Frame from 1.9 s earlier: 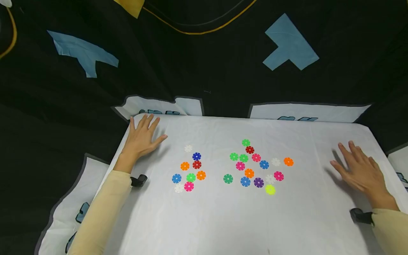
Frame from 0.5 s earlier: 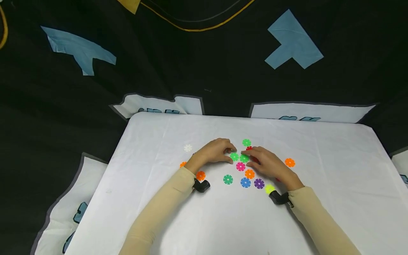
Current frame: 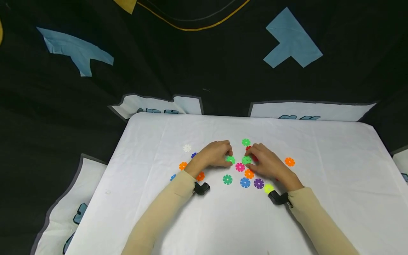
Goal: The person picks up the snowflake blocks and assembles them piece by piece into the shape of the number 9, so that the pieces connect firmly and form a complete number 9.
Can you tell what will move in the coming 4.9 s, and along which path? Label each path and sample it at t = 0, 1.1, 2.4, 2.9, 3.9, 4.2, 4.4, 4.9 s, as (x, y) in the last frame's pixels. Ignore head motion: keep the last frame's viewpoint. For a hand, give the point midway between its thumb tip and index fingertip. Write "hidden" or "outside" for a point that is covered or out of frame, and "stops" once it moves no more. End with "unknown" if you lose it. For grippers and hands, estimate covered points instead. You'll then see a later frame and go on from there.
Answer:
light green snowflake block: (231, 160) (232, 156) (238, 155) (233, 150) (229, 148) stops
light green snowflake block: (247, 160) (243, 156) (244, 153) (240, 147) (237, 151) stops
pink snowflake block: (257, 157) (257, 157) (257, 157) (257, 157) (251, 154) stops
left hand: (227, 160) (228, 158) (235, 154) (232, 148) (234, 151) stops
right hand: (240, 161) (237, 158) (241, 156) (253, 155) (246, 152) stops

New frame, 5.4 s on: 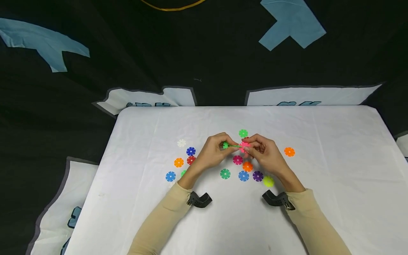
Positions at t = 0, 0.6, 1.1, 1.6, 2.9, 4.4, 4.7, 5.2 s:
light green snowflake block: (225, 145) (218, 142) (216, 147) (219, 149) (219, 148) stops
light green snowflake block: (234, 147) (225, 142) (223, 147) (225, 150) (227, 147) stops
pink snowflake block: (244, 147) (233, 141) (230, 144) (234, 147) (235, 146) stops
light green snowflake block: (243, 133) (243, 133) (243, 133) (245, 135) (246, 146) stops
left hand: (232, 148) (225, 139) (227, 145) (230, 148) (230, 147) (230, 145) stops
right hand: (239, 145) (248, 141) (239, 133) (240, 135) (243, 149) (239, 149) stops

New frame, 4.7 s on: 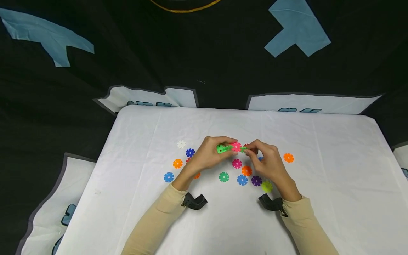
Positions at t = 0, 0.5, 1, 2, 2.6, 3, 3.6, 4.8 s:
pink snowflake block: (236, 147) (238, 148) (233, 144) (230, 144) (231, 145) (232, 146) (226, 148) (219, 147)
light green snowflake block: (244, 149) (245, 149) (242, 146) (238, 144) (238, 144) (240, 145) (237, 150) (227, 149)
red snowflake block: (248, 147) (248, 147) (248, 147) (250, 147) (248, 148) (247, 149) (244, 153) (235, 151)
right hand: (241, 151) (240, 151) (243, 147) (245, 142) (243, 143) (242, 145) (238, 149) (233, 165)

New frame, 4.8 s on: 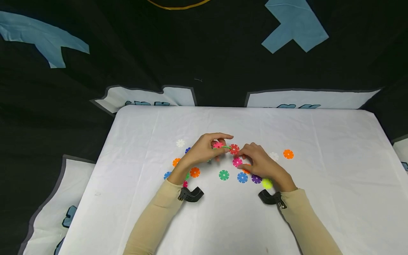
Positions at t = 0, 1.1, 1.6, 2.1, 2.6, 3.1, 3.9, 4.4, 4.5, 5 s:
light green snowflake block: hidden (210, 165) (211, 165) (213, 165) (212, 165) (198, 157) (204, 162) (208, 165) stops
pink snowflake block: (218, 145) (218, 148) (218, 147) (218, 147) (218, 146) (204, 139) (210, 151) (213, 153) stops
light green snowflake block: (226, 147) (226, 147) (225, 146) (226, 146) (227, 145) (212, 137) (216, 140) (218, 143) stops
red snowflake block: (234, 149) (233, 146) (232, 144) (233, 145) (235, 143) (220, 135) (222, 138) (223, 141) (224, 142) (225, 144)
magenta snowflake block: (237, 162) (240, 150) (240, 147) (241, 147) (242, 145) (228, 138) (230, 139) (231, 140) (232, 142) (233, 144)
teal green snowflake block: (224, 175) (224, 175) (224, 175) (224, 175) (224, 175) (224, 175) (238, 152) (242, 143) stops
left hand: (226, 144) (227, 145) (227, 145) (228, 146) (228, 144) (215, 136) (217, 139) (220, 143) (221, 144) (224, 146)
right hand: (232, 163) (238, 150) (237, 150) (236, 151) (236, 147) (219, 170) (232, 152) (238, 141) stops

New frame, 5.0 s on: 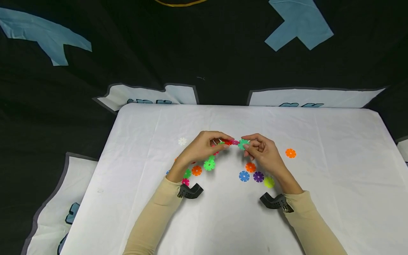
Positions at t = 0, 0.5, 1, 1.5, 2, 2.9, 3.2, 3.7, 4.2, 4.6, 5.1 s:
light green snowflake block: (209, 165) (211, 166) (213, 166) (216, 170) (219, 172) (223, 183) stops
light green snowflake block: (212, 159) (214, 159) (215, 160) (216, 163) (217, 164) (221, 174) stops
pink snowflake block: (215, 154) (217, 154) (218, 156) (218, 158) (219, 159) (222, 168) stops
light green snowflake block: (221, 143) (223, 143) (224, 143) (222, 147) (220, 149) (225, 156) (227, 155) (228, 156) (228, 155) hidden hidden
red snowflake block: (228, 142) (229, 144) (231, 144) (228, 143) (225, 144) (230, 152) stops
magenta snowflake block: (235, 142) (236, 143) (238, 144) (235, 143) (233, 143) (238, 151) stops
teal green snowflake block: (243, 145) (244, 144) (245, 146) (243, 145) (241, 141) (247, 151) stops
orange snowflake block: (291, 153) (291, 153) (291, 153) (291, 153) (291, 153) (281, 148) (262, 154) (259, 153) (258, 153) stops
left hand: (226, 144) (228, 145) (228, 145) (229, 145) (229, 142) (238, 152) (240, 151) stops
right hand: (238, 142) (238, 142) (239, 143) (238, 142) (278, 146) (277, 151) (260, 156) (255, 157) (255, 158) (253, 159) (251, 161)

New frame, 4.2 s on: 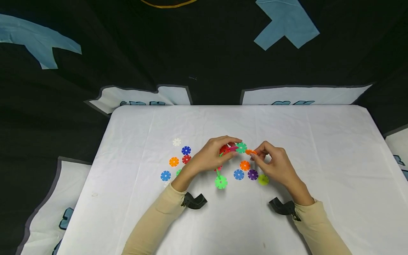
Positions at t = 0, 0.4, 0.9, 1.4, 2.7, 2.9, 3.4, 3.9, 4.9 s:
light green snowflake block: (221, 183) (220, 182) (218, 184) (220, 183) (219, 184) (221, 186) (228, 189) (233, 187) (226, 191)
light green snowflake block: (219, 174) (218, 174) (216, 175) (217, 175) (217, 176) (218, 178) (224, 182) (227, 181) (221, 184)
pink snowflake block: (219, 168) (219, 168) (218, 169) (215, 168) (215, 168) (215, 169) (218, 174) (221, 173) (215, 176)
light green snowflake block: (221, 154) hidden hidden hidden hidden hidden hidden hidden (216, 168)
red snowflake block: (224, 149) (224, 149) (224, 150) (221, 149) (221, 149) (223, 150) hidden hidden (219, 163)
teal green snowflake block: (241, 147) (241, 148) (241, 150) (237, 146) (236, 148) (237, 149) (232, 147) (231, 147) (228, 147)
orange snowflake block: (251, 152) (250, 152) (249, 154) (244, 149) (244, 149) (245, 150) (243, 149) (243, 149) (237, 149)
orange snowflake block: (245, 165) (245, 165) (245, 165) (245, 165) (253, 151) (253, 151) (250, 152) (250, 152) (245, 150)
right hand: (248, 156) (246, 158) (245, 159) (245, 156) (249, 148) (248, 148) (246, 148) stops

